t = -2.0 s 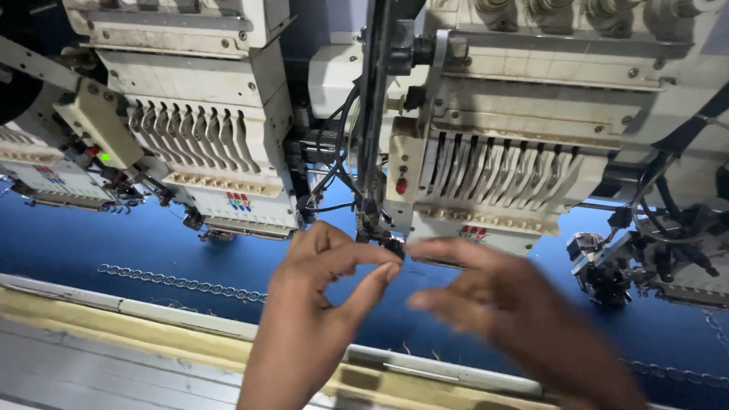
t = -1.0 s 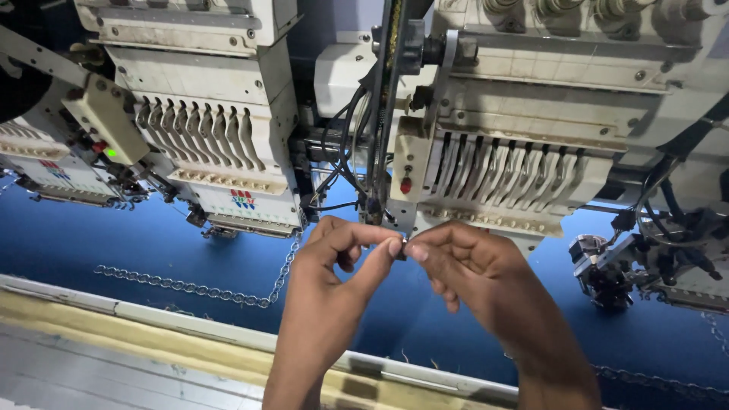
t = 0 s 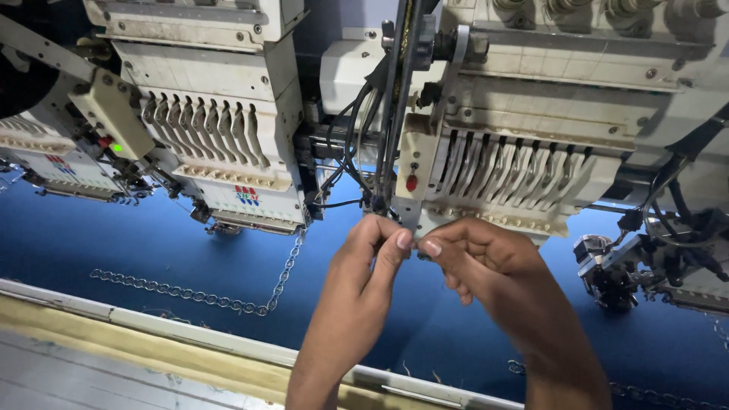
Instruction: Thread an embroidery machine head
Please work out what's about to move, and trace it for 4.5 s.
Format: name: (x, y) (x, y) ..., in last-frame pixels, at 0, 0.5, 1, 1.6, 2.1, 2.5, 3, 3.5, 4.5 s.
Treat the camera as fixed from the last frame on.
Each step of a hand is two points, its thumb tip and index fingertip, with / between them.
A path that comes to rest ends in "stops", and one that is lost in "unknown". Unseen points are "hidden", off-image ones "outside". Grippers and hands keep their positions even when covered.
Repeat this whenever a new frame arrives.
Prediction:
thin dark embroidery thread: (415, 243) (415, 241) (425, 226) (449, 187) (448, 189) (447, 190) (455, 186) (454, 184) (456, 161)
left hand: (402, 233)/(405, 260) (404, 234)/(411, 238) (371, 223)/(379, 255) (385, 223)/(392, 241) (385, 225)/(391, 236) (383, 224)/(386, 237) (379, 222)/(384, 233) (379, 221)/(384, 233) (453, 190)/(447, 153)
right hand: (430, 244)/(419, 258) (426, 243)/(414, 251) (437, 233)/(433, 241) (475, 182)/(479, 166) (472, 179)/(475, 169) (471, 182)/(475, 171) (469, 181)/(477, 167) (467, 177)/(476, 168) (466, 182)/(468, 175)

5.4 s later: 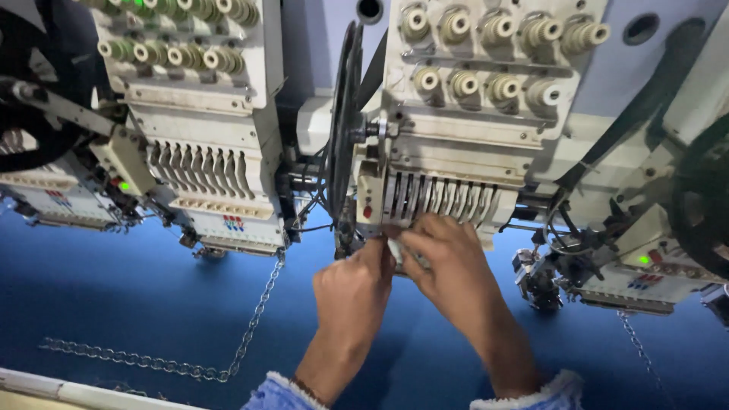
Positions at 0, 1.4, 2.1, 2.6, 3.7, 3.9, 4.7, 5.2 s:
thin dark embroidery thread: (387, 233) (384, 238) (384, 239) (383, 280) (381, 270) stops
left hand: (384, 258)/(380, 245) (382, 240)/(384, 249) (382, 244)/(384, 247) (385, 282)/(386, 306) (369, 282)/(374, 290) (370, 277)/(374, 288) (379, 273)/(374, 285) (381, 271)/(374, 288)
right hand: (406, 256)/(400, 249) (395, 241)/(393, 237) (392, 241)/(391, 239) (398, 299)/(381, 277) (402, 267)/(403, 266) (400, 266)/(401, 266) (393, 268)/(394, 267) (394, 268)/(395, 265)

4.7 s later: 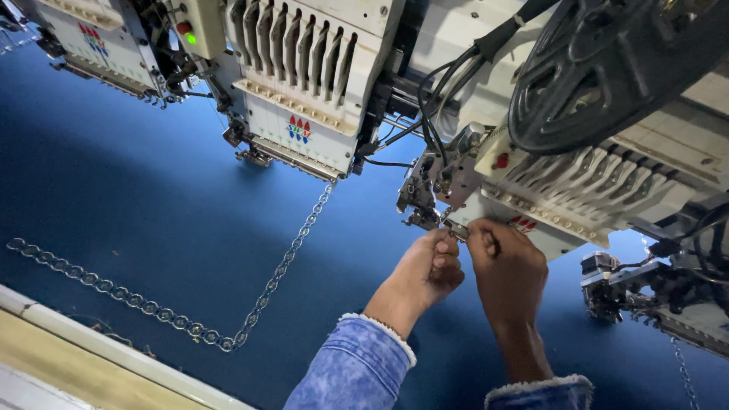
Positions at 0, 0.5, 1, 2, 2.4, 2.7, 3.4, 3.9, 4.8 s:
thin dark embroidery thread: (453, 229) (454, 229) (458, 232) (456, 228) (456, 225) (457, 228) (463, 226) (457, 227) (424, 304)
left hand: (449, 230)/(443, 241) (453, 228)/(443, 245) (451, 230)/(438, 243) (451, 229)/(437, 235) (448, 225)/(446, 235) (448, 229)/(446, 234) (445, 232)/(450, 240) (448, 231)/(442, 235) (414, 285)/(421, 293)
right hand: (475, 230)/(479, 229) (476, 230)/(479, 227) (467, 237)/(470, 233) (467, 231)/(468, 230) (471, 231)/(469, 230) (467, 229)/(467, 231) (476, 221)/(474, 227) (466, 228)/(463, 229) (437, 332)/(418, 331)

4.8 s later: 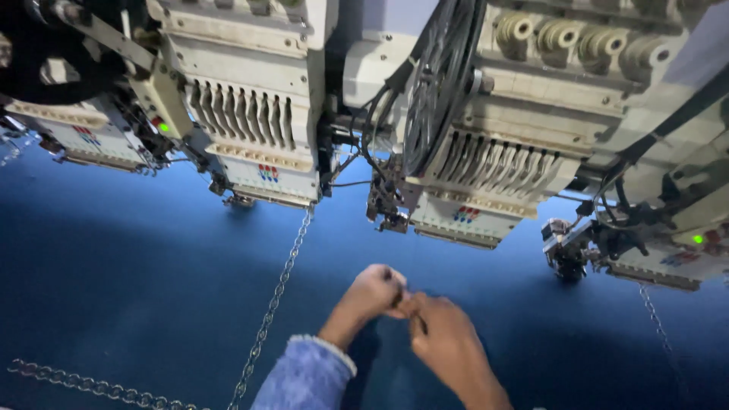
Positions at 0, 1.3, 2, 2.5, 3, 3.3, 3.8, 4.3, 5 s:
thin dark embroidery thread: (407, 296) (419, 279) (403, 288) (412, 300) (421, 285) (410, 297) (403, 280) (404, 273) (411, 274)
left hand: (397, 281)/(405, 287) (393, 295)/(407, 292) (382, 291)/(393, 287) (399, 313)/(401, 330) (421, 262)/(420, 264) (382, 331)/(391, 337) (399, 273)/(405, 281) (395, 261)/(389, 277) (408, 270)/(400, 281)
right hand: (419, 318)/(404, 319) (433, 273)/(438, 263) (427, 280)/(422, 280) (422, 268)/(425, 271) (439, 346)/(425, 342) (416, 270)/(383, 302) (407, 282)/(401, 284) (414, 276)/(407, 275) (414, 274)/(409, 275)

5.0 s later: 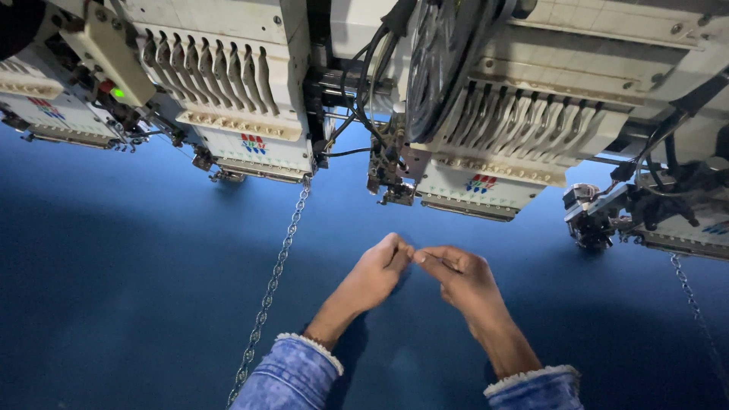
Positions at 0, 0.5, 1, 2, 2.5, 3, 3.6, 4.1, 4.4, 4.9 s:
thin dark embroidery thread: (415, 254) (415, 258) (415, 252) (412, 218) (411, 218) (413, 213) (421, 203) stops
left hand: (411, 249)/(402, 261) (406, 254)/(402, 260) (405, 236)/(402, 255) (386, 231)/(389, 246) (384, 233)/(388, 247) (395, 226)/(394, 229) (415, 203)/(418, 210) (412, 208)/(416, 208) (413, 206)/(418, 205) (420, 207)/(419, 218)
right hand: (418, 254)/(412, 254) (424, 264)/(424, 263) (424, 254)/(420, 257) (431, 219)/(430, 233) (428, 221)/(427, 230) (430, 217)/(432, 233) (432, 212)/(431, 216) (430, 209)/(433, 208) (423, 214)/(428, 213) (431, 232)/(430, 220)

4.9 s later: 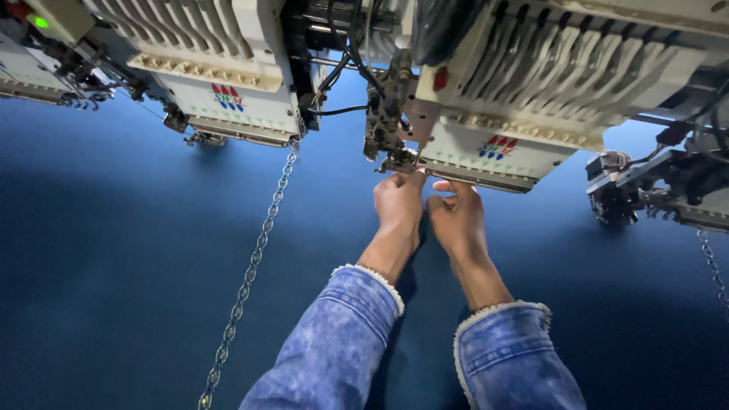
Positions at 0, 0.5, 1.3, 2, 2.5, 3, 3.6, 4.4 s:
right hand: (436, 206)/(435, 192) (441, 212)/(441, 181) (440, 211)/(438, 175) (449, 217)/(439, 177) (444, 223)/(440, 182) (446, 227)/(440, 182) (451, 218)/(439, 175) (449, 225)/(435, 189)

